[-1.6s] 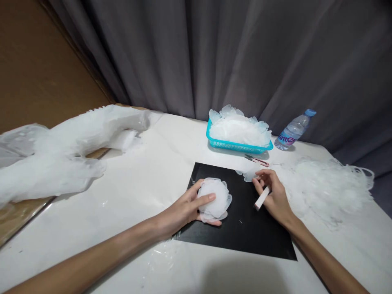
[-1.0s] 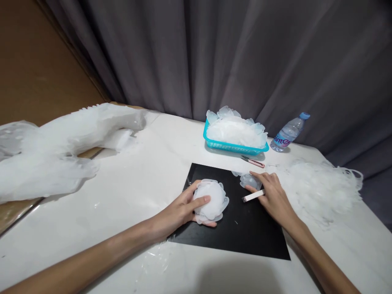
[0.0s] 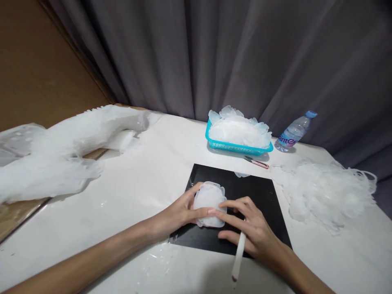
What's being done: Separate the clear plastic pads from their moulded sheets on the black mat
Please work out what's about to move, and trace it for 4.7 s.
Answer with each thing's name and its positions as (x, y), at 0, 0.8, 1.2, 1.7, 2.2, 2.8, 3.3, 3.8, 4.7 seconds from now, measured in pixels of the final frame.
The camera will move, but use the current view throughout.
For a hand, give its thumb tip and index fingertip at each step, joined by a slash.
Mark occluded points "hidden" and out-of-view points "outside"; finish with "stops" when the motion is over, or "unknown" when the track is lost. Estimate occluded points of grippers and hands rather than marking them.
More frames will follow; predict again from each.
stack of clear plastic pads: (210, 206) (211, 202) (211, 202) (210, 204) (209, 203) (210, 202) (210, 201) (209, 203) (197, 176)
white tweezers: (238, 256) (247, 204) (281, 198) (279, 204) (272, 214) (261, 216) (264, 225) (229, 253) (249, 211)
clear plastic pad: (242, 173) (246, 177) (250, 185) (238, 194) (233, 202) (232, 202) (241, 190) (210, 200) (227, 208)
left hand: (217, 209)/(217, 192) (217, 204)/(216, 189) (207, 181)/(220, 189) (203, 178)/(223, 188) (215, 222)/(219, 191) (215, 219)/(219, 188) (216, 216)/(218, 189) (208, 185)/(216, 189) (199, 171)/(201, 165)
right hand: (224, 227)/(216, 210) (249, 184)/(246, 183) (262, 180)/(259, 187) (249, 191)/(246, 194) (243, 198)/(244, 200) (239, 201)/(233, 203) (247, 199)/(244, 194) (224, 223)/(215, 209) (241, 197)/(237, 196)

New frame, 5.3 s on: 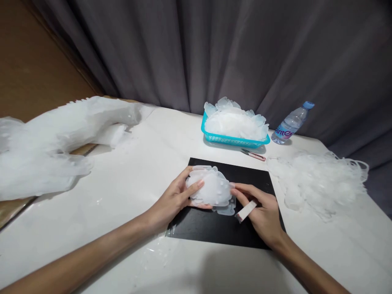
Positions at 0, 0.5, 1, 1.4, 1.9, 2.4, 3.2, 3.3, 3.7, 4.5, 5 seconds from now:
stack of clear plastic pads: (207, 187) (193, 168) (194, 167) (198, 171) (200, 178) (212, 192) (202, 183) (198, 179) (198, 177) (196, 175) (207, 170)
white tweezers: (246, 212) (277, 168) (275, 189) (276, 186) (283, 186) (274, 196) (269, 193) (271, 191) (273, 189) (276, 187) (277, 186)
clear plastic pad: (220, 189) (257, 170) (258, 201) (258, 202) (258, 202) (241, 202) (240, 197) (245, 198) (248, 197) (253, 194) (261, 201)
left hand: (206, 180)/(209, 173) (192, 163)/(194, 160) (193, 161)/(194, 159) (197, 163)/(193, 149) (204, 175)/(205, 166) (218, 194)/(218, 178) (206, 179)/(206, 170) (202, 174)/(202, 168) (201, 174)/(202, 164) (201, 172)/(201, 165) (212, 166)/(210, 156)
right hand: (233, 192)/(230, 188) (266, 169)/(266, 171) (260, 194)/(267, 201) (262, 192)/(271, 204) (265, 198)/(264, 201) (250, 201)/(245, 201) (249, 193)/(248, 195) (252, 193)/(251, 195) (259, 194)/(255, 192) (262, 191)/(259, 191) (262, 189)/(272, 198)

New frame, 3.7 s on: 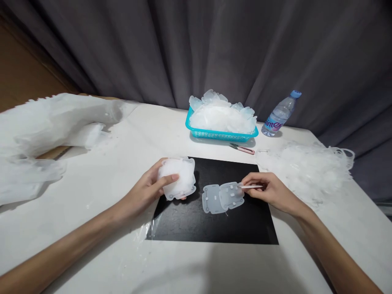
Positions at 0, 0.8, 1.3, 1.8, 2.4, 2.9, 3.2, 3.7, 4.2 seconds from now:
stack of clear plastic pads: (178, 178) (176, 176) (189, 169) (225, 105) hidden hidden hidden hidden hidden
white tweezers: (251, 187) (256, 184) (258, 182) (259, 179) (259, 177) (247, 164) (244, 168) (247, 174) (247, 174)
pink-handled thread snips: (243, 149) (243, 149) (243, 149) (243, 149) (243, 149) (243, 149) (243, 149) (241, 149) (243, 157)
clear plastic pad: (214, 199) (214, 199) (214, 199) (214, 199) (214, 199) (210, 206) (209, 198) (219, 184) (218, 187)
clear plastic pad: (232, 195) (237, 192) (246, 199) stops
left hand: (180, 174)/(183, 164) (181, 172)/(182, 165) (193, 166)/(193, 154) (234, 103)/(230, 99) (243, 118)/(238, 114) (219, 205)/(204, 193) (221, 198)/(212, 191) (219, 154)/(231, 183) (218, 149)/(233, 186)
right hand: (245, 191)/(241, 189) (248, 187)/(246, 187) (249, 185)/(259, 194) (245, 183)/(258, 186) (245, 182)/(257, 184) (246, 169)/(245, 172) (243, 172)/(241, 169) (246, 160)/(242, 149) (251, 159)/(244, 153)

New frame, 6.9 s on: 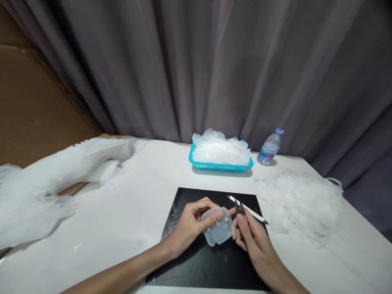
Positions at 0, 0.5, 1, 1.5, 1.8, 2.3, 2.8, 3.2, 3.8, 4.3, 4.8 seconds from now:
pink-handled thread snips: (241, 211) (241, 212) (241, 218) (242, 219) (241, 219) (241, 220) (243, 218) (245, 218) (243, 220) stops
left hand: (224, 212)/(223, 217) (227, 214)/(225, 214) (229, 218)/(228, 223) (231, 218)/(232, 222) (230, 221)/(234, 222) (229, 222)/(231, 224) (230, 222)/(234, 224) (230, 223)/(235, 224) (226, 227)/(233, 225) stops
right hand: (238, 217)/(227, 214) (244, 215)/(232, 203) (246, 222)/(232, 223) (247, 224)/(233, 210) (246, 224)/(233, 209) (245, 224)/(233, 210) (246, 223)/(234, 209) (250, 223)/(238, 208) (248, 226)/(235, 210) (249, 226)/(235, 214) (249, 225)/(234, 216)

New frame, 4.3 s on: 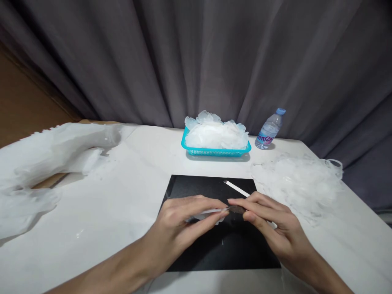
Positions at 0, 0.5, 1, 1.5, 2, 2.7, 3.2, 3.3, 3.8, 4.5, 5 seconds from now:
pink-handled thread snips: (238, 210) (238, 211) (240, 209) (237, 211) (236, 211) (251, 182) (248, 175) (247, 175) (248, 177) (246, 178) (243, 182)
clear plastic pad: (207, 215) (207, 216) (209, 214) (210, 214) (210, 215) (206, 207) (198, 196) (196, 189) (186, 130) hidden hidden
left hand: (221, 219)/(229, 215) (221, 218)/(229, 216) (220, 217)/(231, 215) (219, 218)/(230, 215) (218, 219)/(230, 215) (217, 210)/(224, 206) (212, 190)/(210, 189) (210, 181)/(208, 182) (196, 125)/(193, 126) (167, 137)/(164, 132) (103, 165)/(91, 160)
right hand: (245, 214)/(229, 203) (245, 213)/(229, 204) (248, 213)/(232, 199) (245, 215)/(229, 203) (245, 215)/(229, 204) (255, 186)/(245, 180) (252, 178)/(245, 171) (250, 178)/(243, 169) (248, 178)/(244, 174) (247, 179)/(242, 173) (246, 184)/(242, 174)

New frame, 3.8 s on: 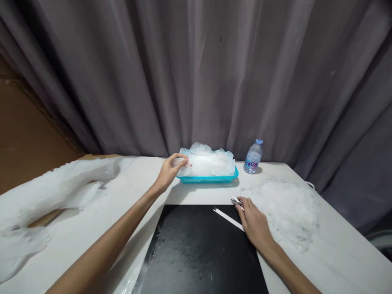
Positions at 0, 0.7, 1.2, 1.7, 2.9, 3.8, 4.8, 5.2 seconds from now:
pink-handled thread snips: (238, 203) (236, 205) (234, 209) (233, 210) (230, 215) stops
clear plastic pad with moulded edge: hidden hidden hidden hidden (182, 266) (189, 267) (187, 277) (188, 279)
left hand: (191, 159)/(189, 159) (166, 169)/(164, 164) (107, 199)/(97, 195) unknown
right hand: (240, 204)/(237, 201) (239, 206)/(235, 200) (238, 211)/(235, 201) (237, 212)/(235, 203) (225, 229)/(219, 215) (201, 259)/(195, 264) (202, 265)/(196, 271) (203, 264)/(198, 271)

